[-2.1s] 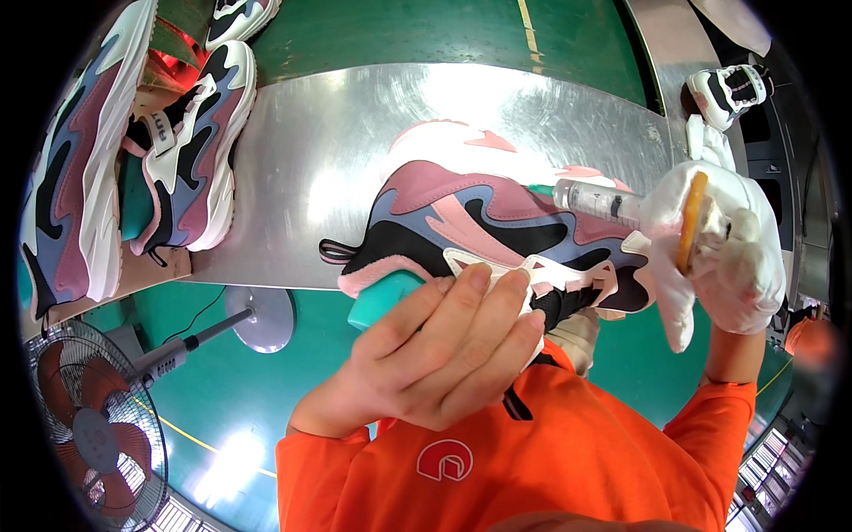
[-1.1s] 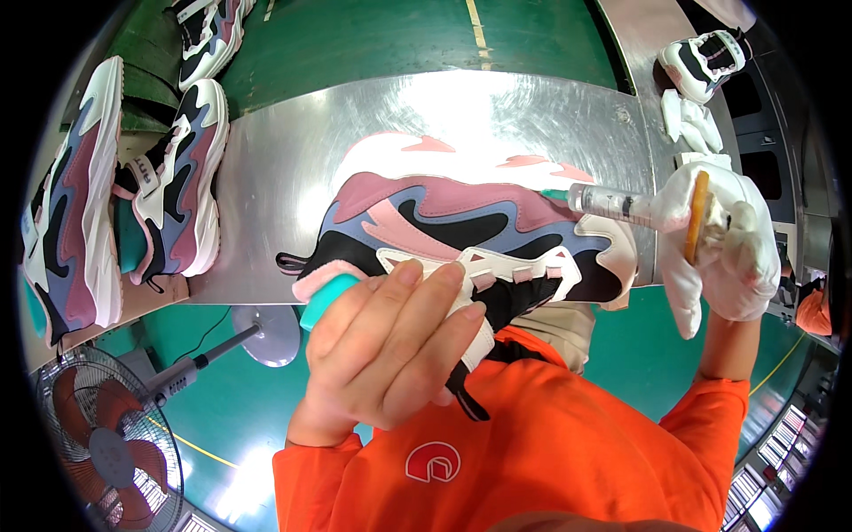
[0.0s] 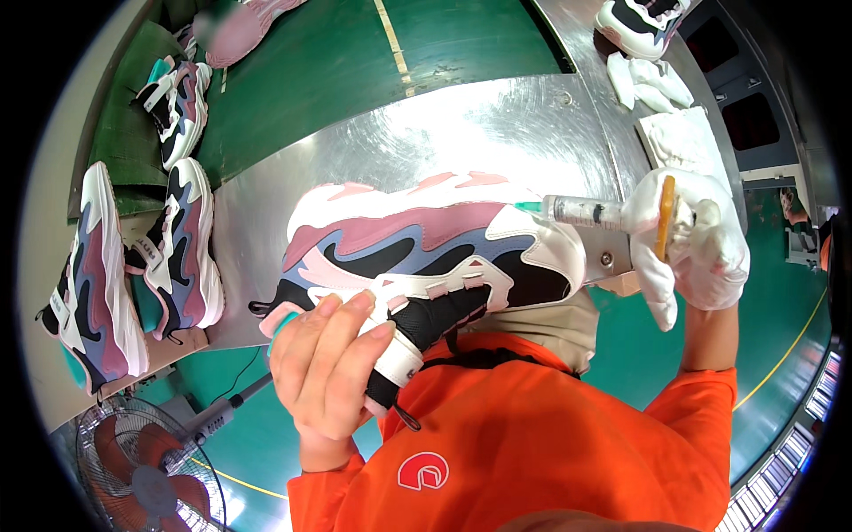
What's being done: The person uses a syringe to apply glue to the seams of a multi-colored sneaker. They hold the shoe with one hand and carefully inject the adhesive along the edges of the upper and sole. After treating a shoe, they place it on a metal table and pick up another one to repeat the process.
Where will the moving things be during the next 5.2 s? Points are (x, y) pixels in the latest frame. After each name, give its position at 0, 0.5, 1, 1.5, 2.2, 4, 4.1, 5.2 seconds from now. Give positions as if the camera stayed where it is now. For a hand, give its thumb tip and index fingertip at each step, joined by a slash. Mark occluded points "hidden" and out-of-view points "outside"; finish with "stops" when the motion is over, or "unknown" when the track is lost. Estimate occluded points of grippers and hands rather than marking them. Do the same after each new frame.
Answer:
multi-colored sneaker on teal last: (423, 259) (429, 262) (449, 264) (447, 260) (463, 221) (453, 232) (453, 234) (454, 248)
glue syringe with green tip: (586, 211) (609, 223) (636, 233) (658, 256) (588, 248) (667, 163) (665, 160) (615, 164)
left hand: (388, 345)/(383, 326) (392, 344)/(377, 332) (452, 346)/(407, 346) (441, 344)/(411, 343) (413, 296)/(372, 235) (410, 342)/(392, 291) (410, 345)/(391, 296) (421, 345)/(404, 323)
right hand: (717, 238)/(635, 221) (725, 260)/(641, 236) (725, 278)/(649, 243) (743, 307)/(657, 261) (572, 369)/(584, 292) (603, 240)/(645, 181) (601, 239)/(642, 178) (578, 260)/(609, 219)

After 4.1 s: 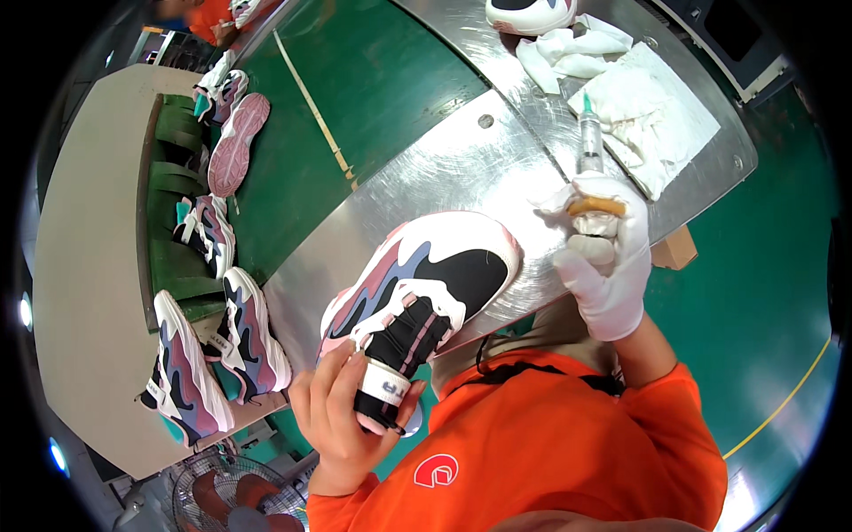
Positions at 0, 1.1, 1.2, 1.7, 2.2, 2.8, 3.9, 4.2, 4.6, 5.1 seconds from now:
multi-colored sneaker on teal last: (413, 295) (417, 306) (418, 308) (419, 311) (425, 309) (425, 309) (409, 265) (411, 277) (347, 320) (344, 356)
glue syringe with green tip: (590, 146) (531, 181) (543, 171) (571, 159) (587, 254) (575, 258) (628, 146) (630, 149) (649, 177) (404, 263)
left hand: (405, 386)/(358, 359) (417, 385)/(372, 375) (415, 386)/(372, 378) (417, 384)/(380, 381) (419, 384)/(377, 376) (422, 385)/(379, 376) (374, 333)/(328, 278) (466, 262)/(477, 194) (383, 294)/(381, 206) (275, 319)/(255, 201)
right hand: (540, 263)/(572, 179) (532, 287)/(529, 247) (531, 289)/(534, 236) (560, 270)/(572, 209) (688, 309)/(629, 277) (662, 319)/(603, 272) (596, 234)/(621, 163) (585, 238)/(612, 166) (623, 232)/(633, 191) (724, 398)/(599, 261)

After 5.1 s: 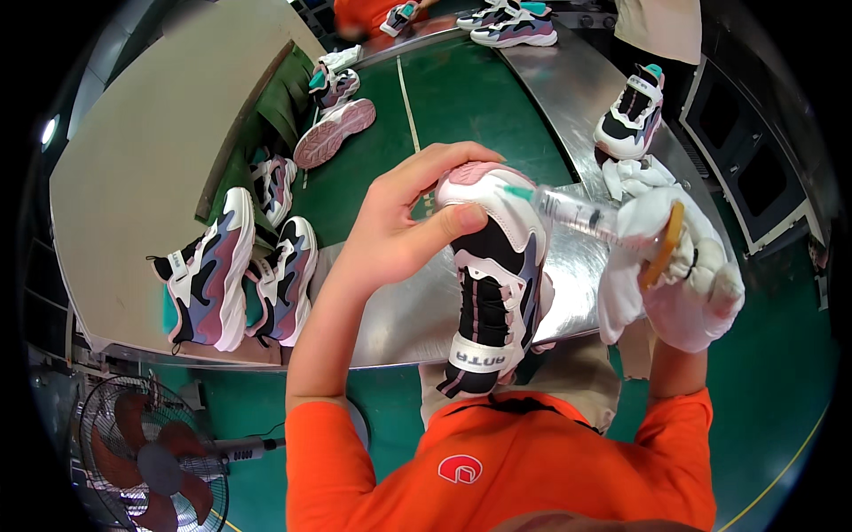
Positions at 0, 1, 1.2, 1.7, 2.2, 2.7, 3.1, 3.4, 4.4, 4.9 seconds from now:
multi-colored sneaker on teal last: (495, 273) (443, 258) (434, 263) (432, 276) (436, 285) (441, 290) (440, 288) (440, 289) (413, 288) (415, 271)
glue syringe with green tip: (583, 215) (489, 197) (466, 203) (466, 221) (482, 236) (503, 259) (522, 270) (536, 275) (555, 272) (557, 269)
left hand: (488, 218)/(483, 159) (388, 199)/(395, 161) (365, 204)/(377, 176) (358, 212)/(373, 193) (354, 213)/(373, 197) (350, 216)/(372, 201) (350, 216)/(369, 201) (347, 218)/(367, 208) (345, 229)/(356, 230) (366, 217)/(347, 207)
right hand: (703, 271)/(654, 231) (546, 228)/(525, 212) (521, 234)/(502, 223) (522, 247)/(500, 242) (541, 257)/(518, 254) (560, 274)/(537, 273) (581, 288)/(555, 286) (595, 293)/(564, 285) (599, 307)/(571, 284) (596, 313)/(570, 281)

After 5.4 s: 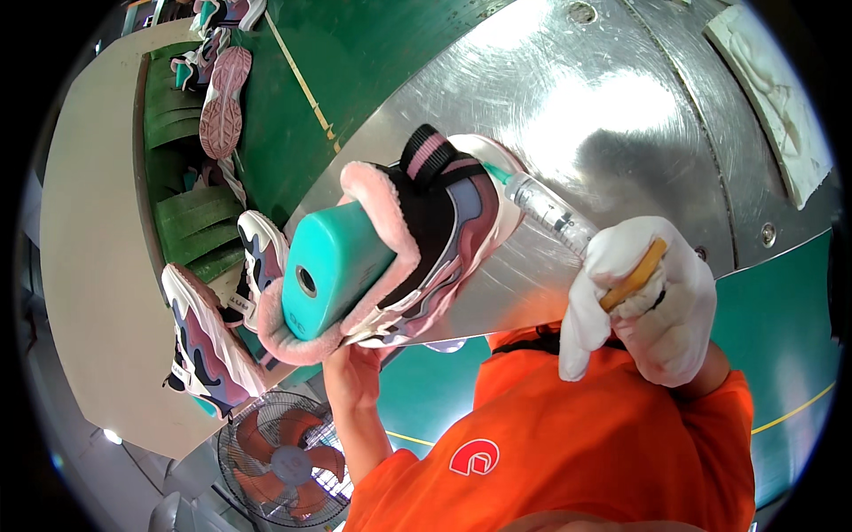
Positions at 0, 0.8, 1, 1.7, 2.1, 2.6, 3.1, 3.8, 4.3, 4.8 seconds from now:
multi-colored sneaker on teal last: (399, 246) (412, 250) (411, 254) (425, 264) (440, 278) (458, 280) (441, 323) hidden hidden hidden
glue syringe with green tip: (551, 213) (543, 224) (541, 229) (544, 252) (526, 288) (526, 318) (737, 156) (771, 163) (763, 134) (775, 109)
left hand: (335, 322)/(353, 298) (363, 351)/(395, 326) (365, 353)/(399, 328) (405, 378)/(437, 347) (439, 392)/(462, 354) (466, 396)/(478, 362) (496, 339)/(438, 280) unknown
right hand: (609, 354)/(586, 256) (591, 355)/(566, 264) (586, 366)/(564, 270) (583, 362)/(556, 278) (566, 392)/(550, 290) (547, 421)/(546, 337) (661, 291)/(716, 171) (680, 203)/(741, 174) (646, 220)/(717, 155) (698, 134)/(744, 96)

